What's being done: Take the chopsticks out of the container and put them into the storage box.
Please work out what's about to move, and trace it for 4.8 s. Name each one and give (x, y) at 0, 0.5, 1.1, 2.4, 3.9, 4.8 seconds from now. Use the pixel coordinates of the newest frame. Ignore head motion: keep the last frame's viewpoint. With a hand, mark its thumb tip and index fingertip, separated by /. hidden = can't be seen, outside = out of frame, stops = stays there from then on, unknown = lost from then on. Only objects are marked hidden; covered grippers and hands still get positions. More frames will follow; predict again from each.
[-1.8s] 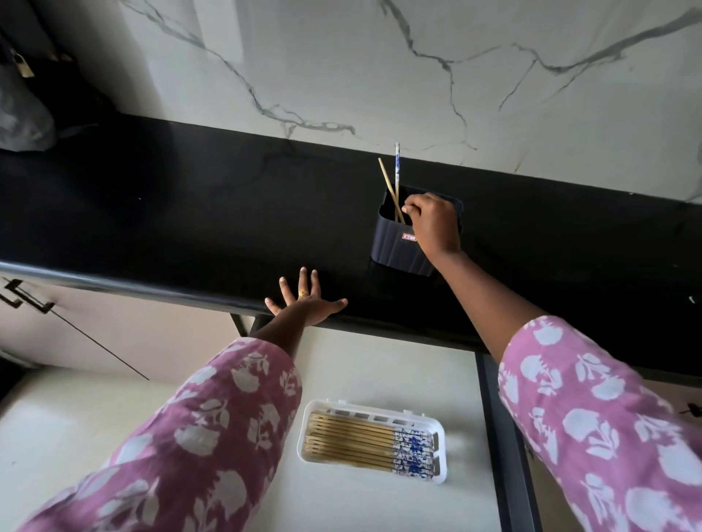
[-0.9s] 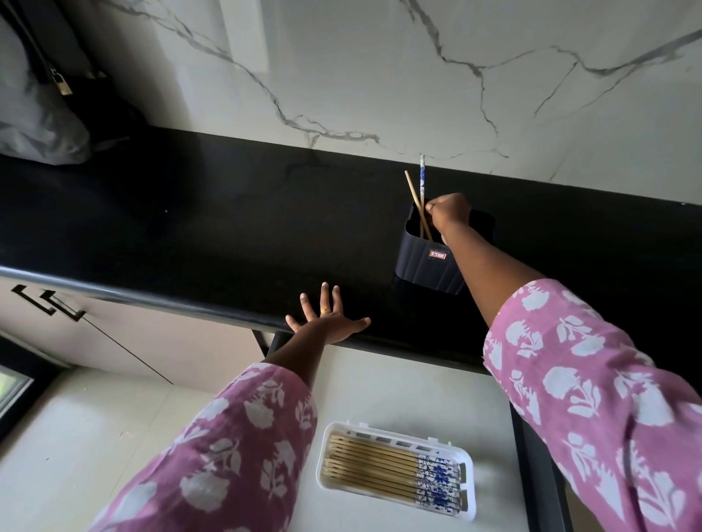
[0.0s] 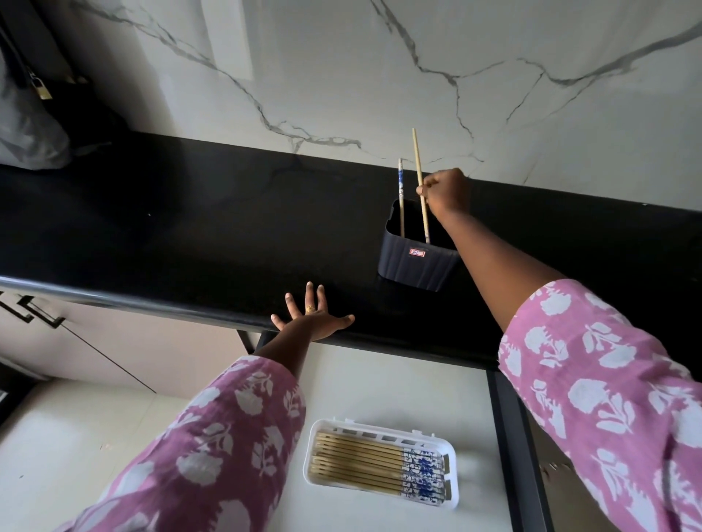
wooden chopstick with blue-patterned end: (422, 195) (451, 175) (383, 409) hidden hidden hidden
wooden chopstick with blue-patterned end: (401, 206) (401, 206) (401, 206) (401, 206) (410, 188) (423, 242)
left hand: (355, 318)/(323, 292) (356, 321)/(322, 292) (356, 320)/(323, 292) (354, 320)/(322, 291) (354, 317)/(322, 289) (407, 264)/(421, 270)
right hand: (419, 191)/(424, 186) (446, 179)/(454, 168) (376, 404)/(372, 394) (377, 409)/(366, 405) (410, 193)/(415, 191) (434, 237)/(424, 238)

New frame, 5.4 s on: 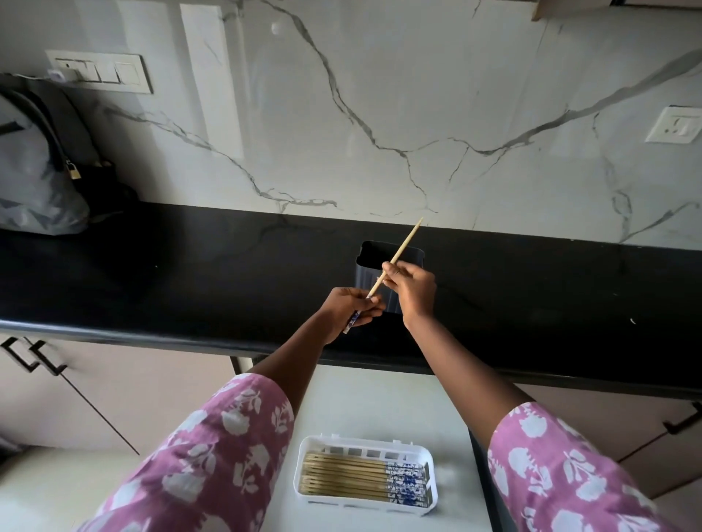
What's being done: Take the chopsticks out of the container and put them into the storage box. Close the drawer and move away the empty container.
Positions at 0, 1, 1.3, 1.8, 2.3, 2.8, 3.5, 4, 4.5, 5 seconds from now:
wooden chopstick with blue-patterned end: (383, 276) (358, 419) (362, 457) hidden hidden hidden hidden hidden hidden hidden
kitchen drawer with black handle: (367, 461) (367, 461) (367, 461) (367, 461) (367, 461) (367, 461) (360, 522) (363, 474) (369, 407) (371, 387)
left hand: (376, 302)/(380, 302) (331, 339)/(306, 313) (330, 338)/(307, 313) (330, 338)/(307, 312) (323, 345)/(302, 317) (295, 465)/(275, 435) outside (275, 513)/(206, 531) (295, 428)/(237, 441) (292, 322)/(255, 326)
right hand: (385, 265)/(388, 263) (355, 428)/(351, 419) (369, 463)/(362, 465) (370, 459)/(363, 463) (407, 491)/(395, 487) (453, 516)/(439, 518) outside outside (436, 452)/(475, 462) (437, 357)/(466, 355)

